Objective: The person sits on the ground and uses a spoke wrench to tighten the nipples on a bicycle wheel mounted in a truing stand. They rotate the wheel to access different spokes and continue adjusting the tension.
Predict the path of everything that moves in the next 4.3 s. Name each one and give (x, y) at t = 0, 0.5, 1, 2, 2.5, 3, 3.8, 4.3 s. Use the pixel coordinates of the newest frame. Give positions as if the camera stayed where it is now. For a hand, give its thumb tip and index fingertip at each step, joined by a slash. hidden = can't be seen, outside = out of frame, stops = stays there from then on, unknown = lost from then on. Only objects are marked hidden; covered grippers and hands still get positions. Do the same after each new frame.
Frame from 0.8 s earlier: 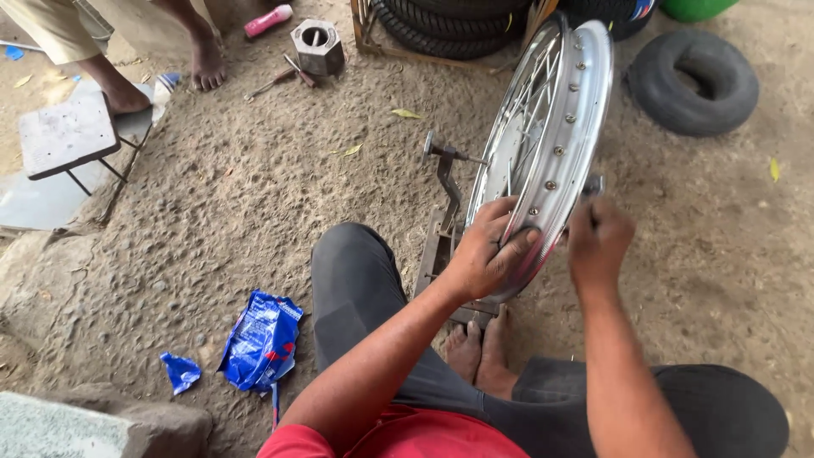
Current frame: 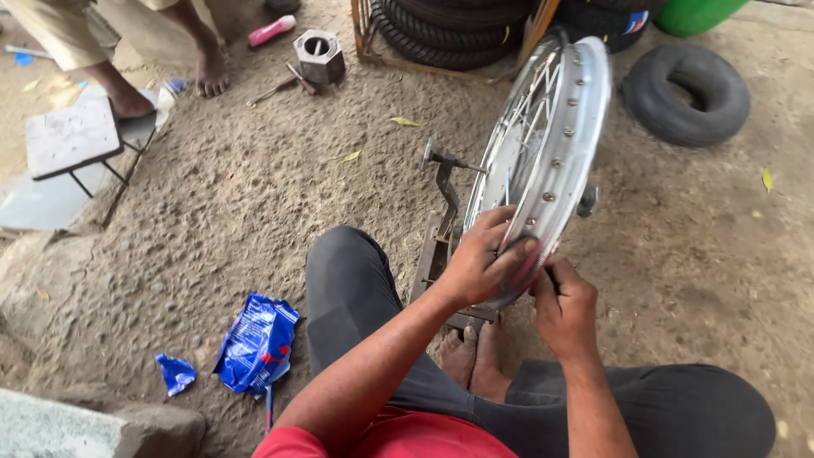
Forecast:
small metal spoke wrench: (551, 275) (552, 277) (534, 305) (582, 395) (551, 341) (537, 352) (526, 345) (530, 348)
left hand: (528, 246)/(528, 229) (540, 185)/(518, 169) (533, 180)/(519, 173) (506, 357)/(502, 340) (527, 408)/(523, 380) (525, 405)/(515, 390) (514, 381)/(509, 373) (511, 376)/(500, 372)
right hand: (541, 270)/(535, 271) (553, 293)/(546, 297) (520, 312)/(534, 321) (564, 344)/(552, 360) (529, 321)/(511, 346) (515, 328)/(507, 341) (504, 326)/(501, 339) (505, 331)/(500, 341)

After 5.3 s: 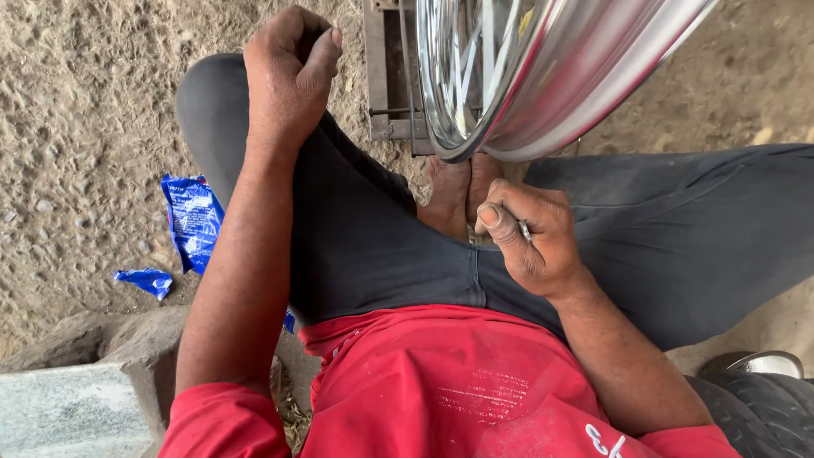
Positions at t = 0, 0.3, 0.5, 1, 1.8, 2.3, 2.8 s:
small metal spoke wrench: (524, 230) (527, 225) (525, 224) (516, 197) (604, 162) (568, 200) (560, 199)
right hand: (484, 207)/(490, 225) (486, 204)/(487, 222) (489, 205)/(492, 224) (489, 182)/(482, 202) (572, 139)/(561, 127) (494, 193)/(530, 176) (495, 188)/(526, 175)

